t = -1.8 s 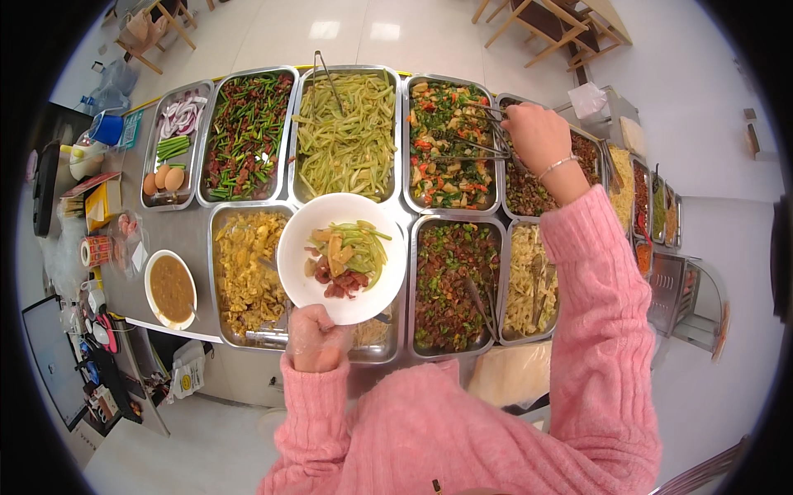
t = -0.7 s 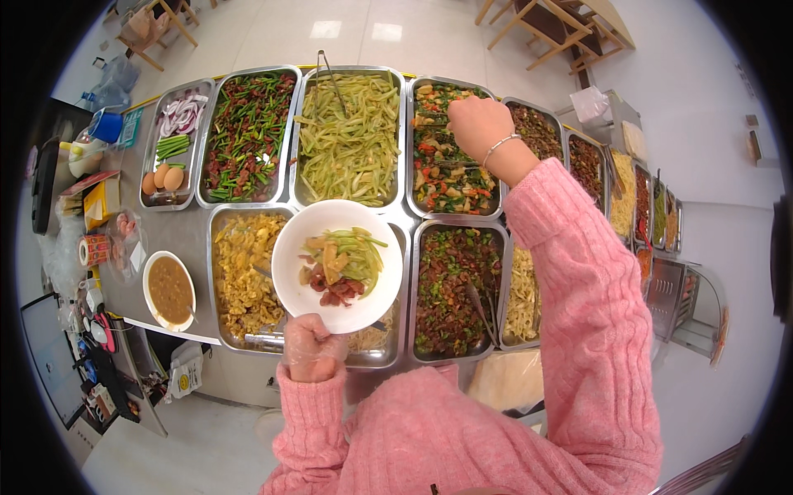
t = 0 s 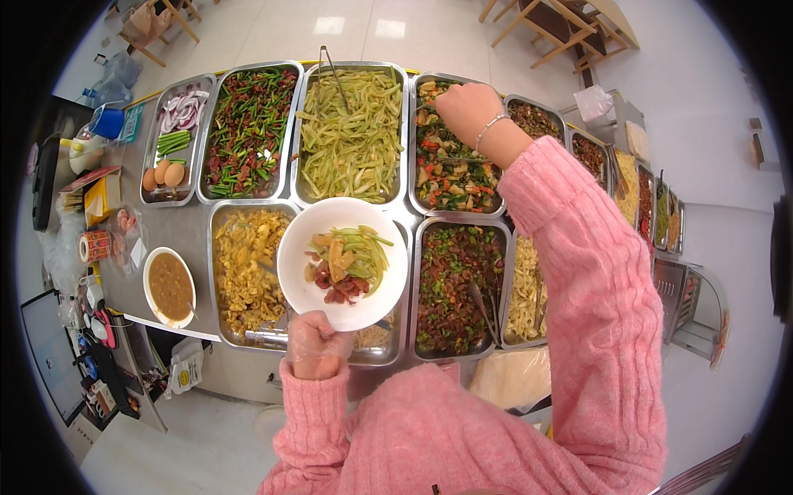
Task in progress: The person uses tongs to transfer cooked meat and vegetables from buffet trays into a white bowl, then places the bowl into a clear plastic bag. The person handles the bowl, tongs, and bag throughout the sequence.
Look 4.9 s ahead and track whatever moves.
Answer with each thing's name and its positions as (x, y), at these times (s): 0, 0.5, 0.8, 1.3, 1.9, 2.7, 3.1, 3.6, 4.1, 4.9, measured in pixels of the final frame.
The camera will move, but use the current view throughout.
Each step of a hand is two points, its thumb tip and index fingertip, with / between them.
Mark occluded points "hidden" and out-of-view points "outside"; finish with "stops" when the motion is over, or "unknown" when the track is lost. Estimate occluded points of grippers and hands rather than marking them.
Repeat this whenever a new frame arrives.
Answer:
white bowl: (342, 264) (342, 264) (345, 261) (345, 262) (345, 264) (346, 266) (345, 259) (382, 277) (336, 320) (293, 301)
metal serving tongs: (431, 106) (437, 107) (431, 105) (448, 114) (443, 105) (447, 116) (455, 104) (464, 312) (541, 227) (608, 294)
right hand: (456, 112)/(455, 114) (459, 111)/(461, 114) (456, 110)/(458, 115) (472, 116)/(476, 119) (471, 107)/(475, 106) (462, 116)/(475, 113) (484, 105)/(491, 102) (517, 254)/(521, 223) (538, 213)/(541, 199) (586, 297)/(584, 284)

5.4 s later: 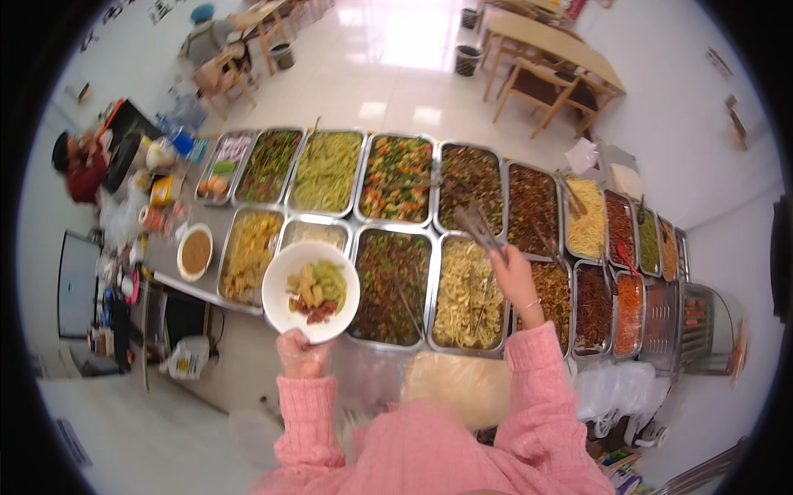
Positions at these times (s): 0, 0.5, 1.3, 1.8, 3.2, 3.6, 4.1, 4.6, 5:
white bowl: (311, 291) (250, 360) (232, 377) (242, 314) (473, 295) (476, 279) (492, 279) (502, 280) (484, 286)
metal serving tongs: (481, 233) (351, 233) (256, 192) (242, 185) hidden hidden hidden hidden hidden
left hand: (305, 338)/(302, 289) (267, 404)/(252, 372) (240, 415)/(231, 387) (238, 362)/(237, 327) (470, 338)/(458, 306) (472, 319)/(462, 290) (490, 316)/(482, 288) (496, 317)/(490, 285) (485, 325)/(474, 296)
right hand: (493, 253)/(499, 256) (376, 244)/(391, 246) (272, 191)/(291, 193) (477, 349)/(467, 342) (557, 261)/(553, 246) (558, 259)/(553, 247) (558, 248)/(557, 238) (574, 257)/(572, 244) (568, 253)/(569, 250)

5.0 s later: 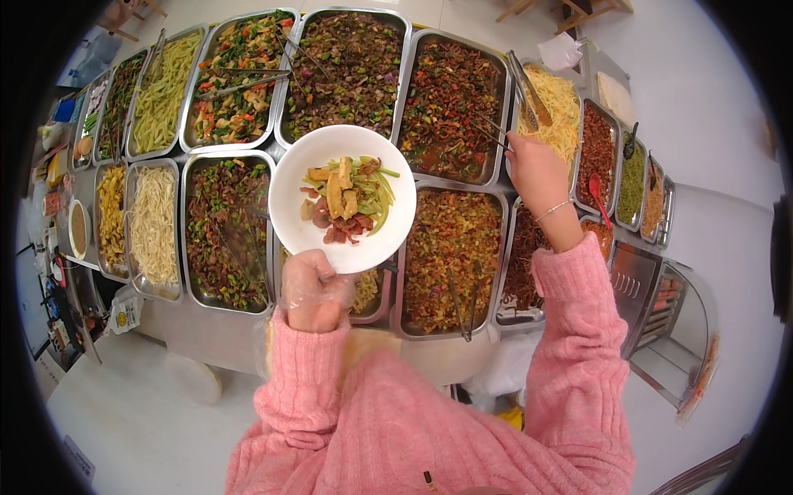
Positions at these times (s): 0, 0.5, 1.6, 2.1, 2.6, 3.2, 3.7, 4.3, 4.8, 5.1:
white bowl: (342, 198) (339, 189) (380, 185) (348, 177) (343, 175) (342, 179) (355, 179) (386, 170) (392, 187) (367, 192)
metal serving tongs: (491, 131) (489, 111) (497, 132) (488, 96) (499, 99) (501, 128) (496, 137) (466, 163) (454, 149) (497, 138)
left hand: (330, 272)/(330, 213) (330, 262)/(327, 204) (359, 257)/(362, 192) (333, 251)/(333, 197) (330, 245)/(333, 197) (333, 246)/(334, 204) (341, 251)/(341, 196) (367, 243)/(371, 187) (369, 258)/(378, 198) (346, 263)/(351, 201)
right hand: (514, 151)/(517, 147) (510, 132)/(513, 129) (529, 168)/(532, 143) (504, 119)/(509, 116) (520, 116)/(523, 110) (516, 150)/(525, 151) (505, 158)/(515, 161) (501, 197)/(503, 176) (490, 192)/(494, 168) (516, 176)/(522, 159)

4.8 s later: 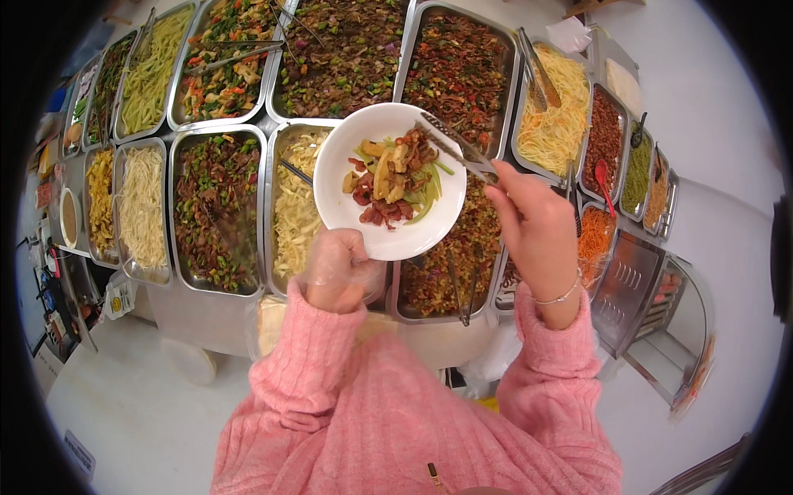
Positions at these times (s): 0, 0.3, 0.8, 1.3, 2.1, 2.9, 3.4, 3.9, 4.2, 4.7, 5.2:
white bowl: (390, 181) (365, 185) (334, 178) (351, 182) (365, 181) (355, 177) (360, 181) (365, 178) (376, 184) (338, 183) (335, 178)
metal serving tongs: (458, 148) (503, 137) (461, 124) (452, 127) (489, 122) (480, 122) (470, 124) (476, 137) (470, 146) (470, 116) (453, 109)
left hand: (366, 254)/(375, 191) (343, 259)/(348, 194) (320, 257)/(320, 196) (333, 257)/(337, 199) (347, 252)/(351, 189) (338, 248)/(341, 191) (342, 252)/(344, 192) (349, 250)/(352, 190) (354, 257)/(364, 194) (326, 257)/(326, 197) (321, 254)/(323, 196)
right hand: (493, 191)/(498, 166) (520, 174)/(526, 156) (489, 147)/(491, 147) (481, 151)/(481, 151) (505, 156)/(513, 142) (497, 141)/(506, 136) (490, 142)/(499, 144) (500, 169)/(505, 152) (493, 185)/(501, 163) (493, 147)/(503, 146) (480, 128)/(485, 131)

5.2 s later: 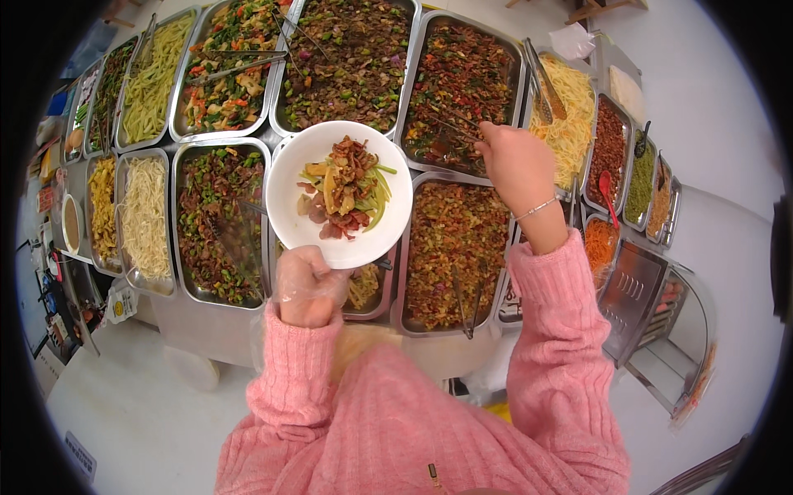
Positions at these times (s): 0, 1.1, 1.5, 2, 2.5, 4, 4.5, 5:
white bowl: (339, 194) (364, 193) (365, 194) (370, 183) (385, 191) (304, 250) (238, 299) (179, 348)
metal serving tongs: (458, 124) (519, 109) (503, 61) (501, 73) (509, 161) (503, 302) (532, 302) (493, 141)
left hand: (326, 271)/(328, 211) (347, 269)/(348, 201) (349, 274)/(351, 214) (356, 262)/(358, 194) (358, 268)/(366, 200) (291, 350)/(278, 255) (246, 383)/(223, 294) (204, 409)/(176, 348)
right hand: (486, 143)/(491, 146) (533, 135)/(539, 125) (512, 78)/(522, 80) (526, 94)/(529, 84) (540, 203)/(546, 176) (473, 310)/(468, 314) (507, 309)/(505, 312) (476, 154)/(495, 153)

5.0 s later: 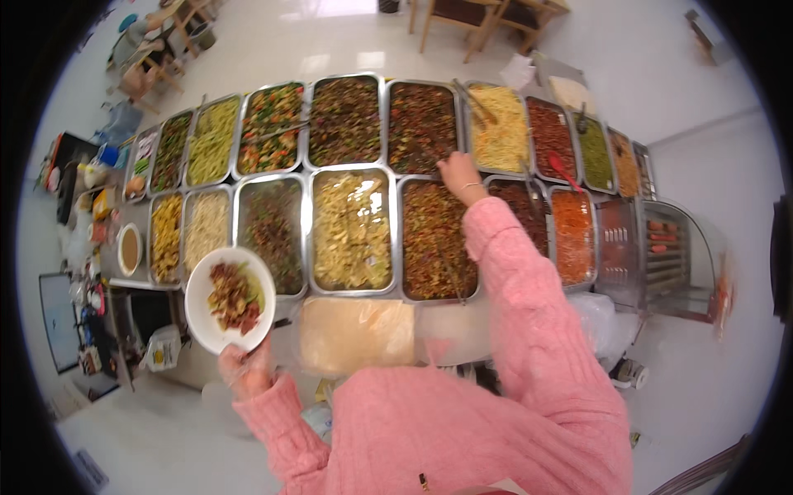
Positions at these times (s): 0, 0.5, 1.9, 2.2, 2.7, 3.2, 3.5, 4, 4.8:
white bowl: (230, 301) (180, 278) (172, 247) (175, 234) (174, 212) (180, 194) (180, 195) (178, 211) (182, 198)
metal serving tongs: (444, 151) (416, 153) hidden hidden hidden hidden hidden hidden hidden
perforated metal tongs: (280, 129) (280, 129) (269, 129) (235, 147) (234, 150) (192, 176) (190, 187) (223, 147) (193, 181)
left hand: (240, 351)/(225, 310) (179, 321)/(179, 285) (168, 284)/(177, 260) (170, 271)/(180, 246) (172, 241)/(180, 218) (180, 226)/(188, 201) (180, 226)/(187, 200) (183, 241)/(187, 219) (181, 229)/(189, 206)
right hand: (438, 165)/(454, 163) (405, 214)/(397, 203) (272, 142)/(276, 135) (234, 155)/(244, 161) (232, 157)/(239, 163) (192, 187)/(199, 187) (189, 199)/(197, 197) (220, 154)/(231, 150) (194, 185)/(200, 177)

